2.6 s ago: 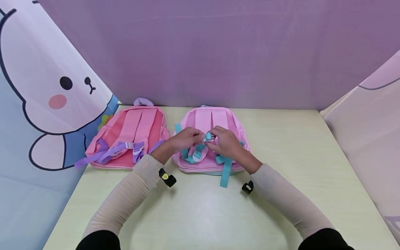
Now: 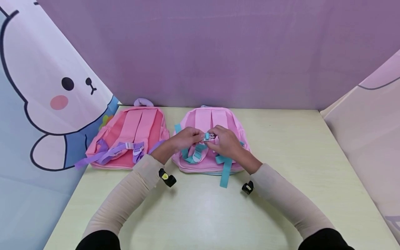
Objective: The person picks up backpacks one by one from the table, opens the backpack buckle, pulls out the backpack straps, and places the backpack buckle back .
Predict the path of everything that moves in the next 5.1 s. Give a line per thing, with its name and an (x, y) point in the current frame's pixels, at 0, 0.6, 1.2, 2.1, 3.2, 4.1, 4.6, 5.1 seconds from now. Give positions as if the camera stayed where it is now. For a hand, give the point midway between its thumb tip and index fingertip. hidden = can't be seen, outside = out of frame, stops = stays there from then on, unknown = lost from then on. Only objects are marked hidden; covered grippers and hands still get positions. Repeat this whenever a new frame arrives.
left hand: (203, 139) (204, 138) (204, 138) (204, 139) (203, 138) (204, 139) (203, 140) (202, 148)
right hand: (206, 139) (206, 140) (206, 140) (206, 139) (206, 139) (206, 139) (207, 141) (211, 147)

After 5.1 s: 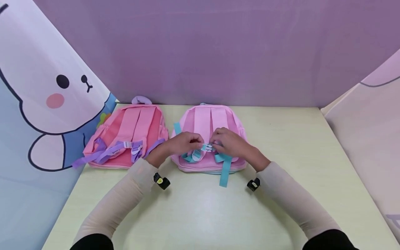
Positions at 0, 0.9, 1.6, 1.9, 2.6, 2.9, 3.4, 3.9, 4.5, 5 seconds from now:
left hand: (202, 147) (203, 148) (205, 149) (206, 151) (208, 150) (203, 144) (189, 125) (180, 127) (181, 131) (183, 132)
right hand: (210, 146) (213, 154) (213, 150) (213, 153) (212, 149) (215, 142) (228, 128) (239, 126) (239, 130) (241, 130)

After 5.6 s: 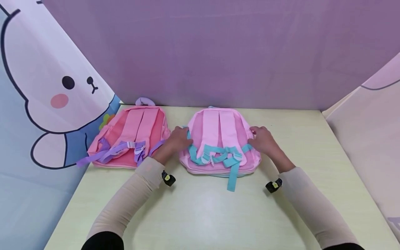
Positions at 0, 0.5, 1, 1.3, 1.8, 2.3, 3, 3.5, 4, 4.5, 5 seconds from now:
light pink backpack with teal straps: (219, 142) (229, 142) (239, 143) (246, 143) (259, 144) (272, 144) (283, 146) (289, 146) (292, 146) (291, 147) (295, 145)
left hand: (190, 134) (198, 133) (207, 133) (213, 134) (225, 134) (237, 137) (247, 138) (254, 140) (257, 142) (238, 133) (208, 124)
right hand: (249, 134) (258, 134) (268, 135) (274, 135) (288, 135) (301, 136) (313, 138) (320, 138) (323, 139) (308, 126) (262, 116)

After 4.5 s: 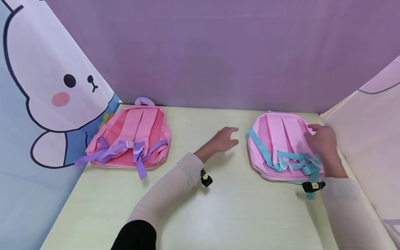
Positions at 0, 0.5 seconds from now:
left hand: (237, 134) (208, 125)
right hand: (307, 129) (262, 118)

